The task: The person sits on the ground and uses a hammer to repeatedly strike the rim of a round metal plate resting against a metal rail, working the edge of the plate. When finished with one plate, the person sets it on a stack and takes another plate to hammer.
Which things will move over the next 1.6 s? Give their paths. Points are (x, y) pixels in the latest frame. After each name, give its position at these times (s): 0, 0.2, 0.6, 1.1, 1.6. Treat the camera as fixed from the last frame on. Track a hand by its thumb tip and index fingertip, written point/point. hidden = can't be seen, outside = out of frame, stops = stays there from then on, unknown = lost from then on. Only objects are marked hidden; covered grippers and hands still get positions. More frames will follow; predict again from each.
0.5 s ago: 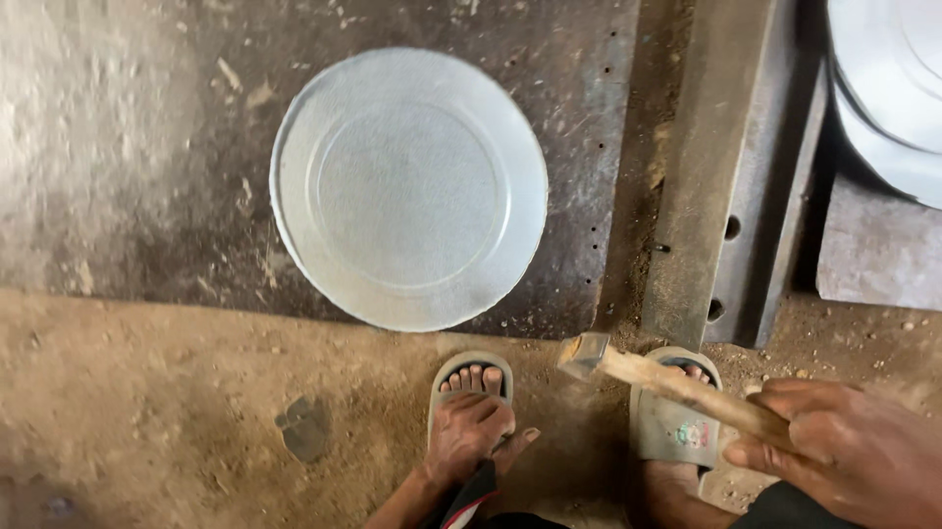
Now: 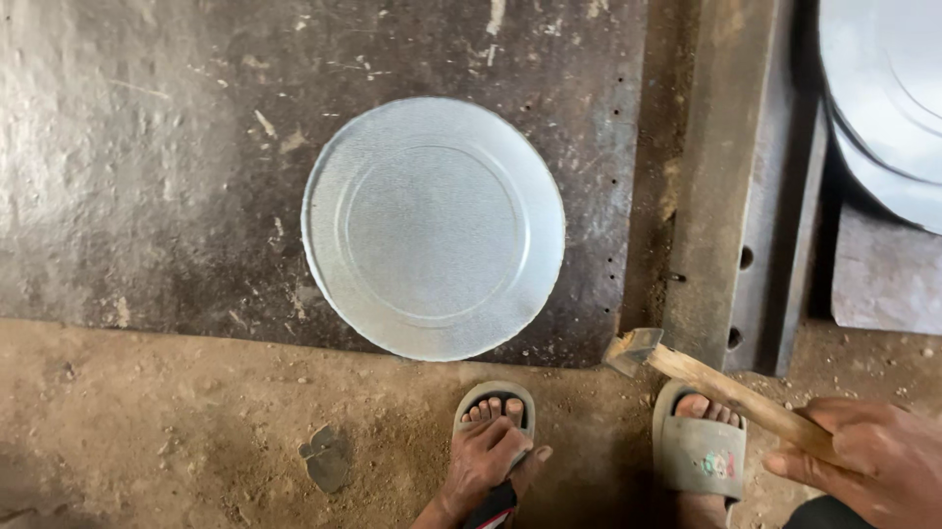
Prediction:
wooden-handled hammer: (724, 392) (735, 387) (798, 315) (722, 139) (523, 108)
left hand: (543, 449)/(523, 446) (528, 392)/(513, 372) (494, 255)/(455, 194) (510, 257)/(474, 196) (511, 261)/(473, 201)
right hand: (781, 465)/(814, 470) (789, 461)/(818, 456) (833, 374)/(857, 358) (744, 217)/(761, 248) (547, 147)/(573, 185)

